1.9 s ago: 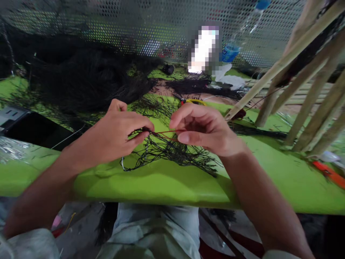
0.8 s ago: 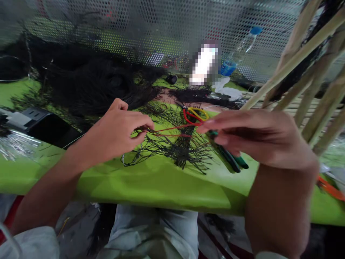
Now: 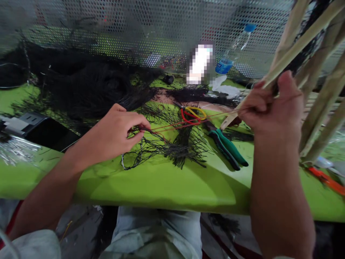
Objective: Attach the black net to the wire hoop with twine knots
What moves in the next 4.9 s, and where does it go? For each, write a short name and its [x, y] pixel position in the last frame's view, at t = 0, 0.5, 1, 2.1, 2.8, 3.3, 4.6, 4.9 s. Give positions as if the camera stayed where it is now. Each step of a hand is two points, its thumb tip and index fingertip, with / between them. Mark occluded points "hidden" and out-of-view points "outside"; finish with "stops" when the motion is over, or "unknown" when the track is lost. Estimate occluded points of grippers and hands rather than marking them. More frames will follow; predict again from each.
black net on wire hoop: [148, 147] [147, 146] [148, 146] [155, 150] [158, 152] [153, 152] stops
thin red twine: [191, 121] [177, 137] [166, 137] [161, 130] [161, 129] [160, 133] [157, 126] [158, 126]
left hand: [144, 129]/[149, 129] [142, 130]/[146, 129] [146, 131]/[150, 131] [150, 136]/[156, 135] [157, 134]/[162, 135] [153, 131]/[159, 130] [153, 128]/[157, 117] [155, 128]/[160, 120]
right hand: [283, 64]/[251, 86] [241, 97]/[241, 93] [238, 121]/[225, 107] [168, 126]/[162, 127] [161, 126]/[160, 130] [165, 139]/[161, 127] [151, 134]/[159, 140] [156, 130]/[159, 139]

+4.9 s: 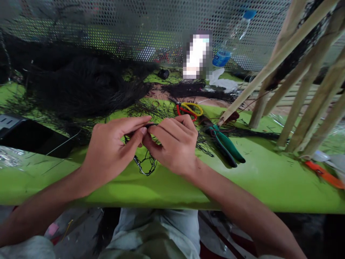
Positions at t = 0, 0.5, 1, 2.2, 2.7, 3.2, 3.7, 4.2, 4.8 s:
black net on wire hoop: [146, 153] [149, 151] [146, 139] [144, 136] [137, 142] [143, 144] [139, 139] [141, 141] [144, 145]
thin red twine: [149, 125] [151, 130] hidden [152, 126] [148, 127] [148, 128] [150, 130] [152, 132] [148, 132]
left hand: [146, 127]/[151, 118] [144, 128]/[154, 126] [134, 123]/[141, 125] [140, 130]/[147, 130] [137, 122]/[145, 123] [140, 125]/[146, 125] [133, 119]/[139, 120] [133, 123]/[141, 123] [137, 130]/[147, 130]

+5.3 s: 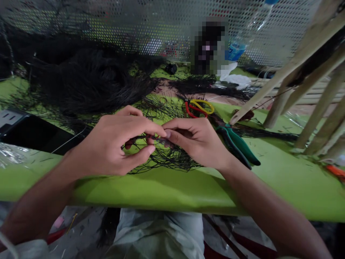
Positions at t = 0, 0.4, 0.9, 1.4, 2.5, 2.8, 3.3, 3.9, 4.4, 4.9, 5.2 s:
black net on wire hoop: [159, 155] [160, 156] [152, 152] [148, 146] [155, 145] [162, 160] [158, 160] [155, 153] [152, 156] [157, 164] [159, 161]
thin red twine: [163, 139] [162, 141] [160, 135] [154, 129] [174, 126] [178, 118] [200, 120] [166, 139] [156, 139] [157, 145] [156, 143]
left hand: [153, 141]/[164, 136] [155, 137]/[165, 136] [152, 132]/[156, 133] [149, 127]/[156, 120] [151, 125]/[153, 127] [157, 138]/[158, 142] [151, 140]/[151, 146] [146, 131]/[151, 131] [151, 136]/[157, 134] [154, 142]/[164, 139] [155, 133]/[159, 136]
right hand: [162, 132]/[158, 137] [158, 138]/[156, 143] [160, 140]/[155, 130] [161, 139]/[154, 135] [204, 126]/[199, 141] [203, 90]/[200, 97] [272, 55]/[272, 90] [225, 86]/[221, 85] [161, 142]/[158, 143] [159, 143]/[157, 150] [157, 146]/[153, 151]

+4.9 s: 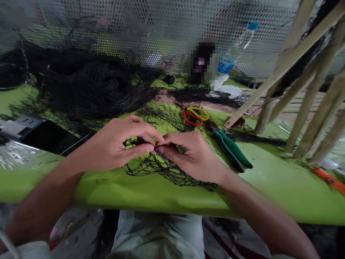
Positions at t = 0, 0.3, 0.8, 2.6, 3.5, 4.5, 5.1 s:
black net on wire hoop: [156, 164] [158, 161] [158, 159] [160, 153] [164, 160] [154, 158] [157, 165]
thin red twine: [156, 147] [156, 146] [156, 146] [206, 120] [164, 142] [159, 141] [159, 147]
left hand: [154, 145]/[163, 142] [155, 136]/[159, 139] [155, 141]/[152, 145] [150, 136]/[148, 139] [155, 140]/[152, 141] [156, 138]/[151, 142] [155, 146]/[146, 150]
right hand: [159, 145]/[157, 152] [157, 147]/[153, 153] [156, 148]/[153, 152] [341, 60]/outside [183, 134]/[182, 135] [161, 144]/[162, 142] [157, 152]/[168, 142]

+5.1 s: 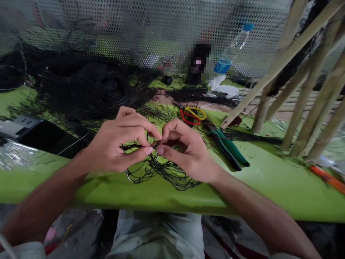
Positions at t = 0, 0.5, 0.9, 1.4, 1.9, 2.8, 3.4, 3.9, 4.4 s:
black net on wire hoop: [154, 163] [145, 157] [143, 155] [143, 154] [152, 149] [151, 144] [142, 124] [135, 112] [146, 125]
thin red twine: [156, 145] [152, 147] [153, 144] [155, 140] [156, 136] [194, 113] [208, 104] [151, 122] [149, 137]
left hand: [152, 144]/[142, 148] [154, 139]/[147, 145] [151, 135]/[146, 141] [154, 135]/[146, 141] [149, 130]/[147, 132] [145, 128]/[152, 129] [127, 111]/[128, 113] [121, 106]/[126, 102] [128, 115]/[137, 113]
right hand: [154, 150]/[165, 141] [162, 145]/[153, 149] [154, 146]/[152, 150] [149, 142]/[157, 149] [165, 139]/[174, 148] unknown

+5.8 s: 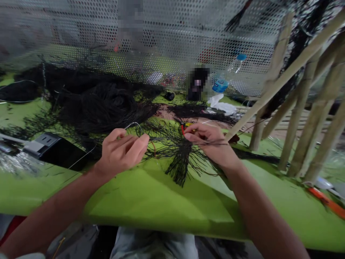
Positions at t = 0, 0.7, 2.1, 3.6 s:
black net on wire hoop: [159, 142] [173, 154] [162, 158] [153, 154]
thin red twine: [154, 149] hidden [159, 163] [153, 151]
left hand: [143, 139]/[148, 138] [153, 152]/[157, 148] [155, 153]/[153, 154] [151, 140]/[152, 141]
right hand: [185, 133]/[186, 135] [186, 150]/[175, 138] [178, 157]/[176, 155] [162, 160]/[157, 154]

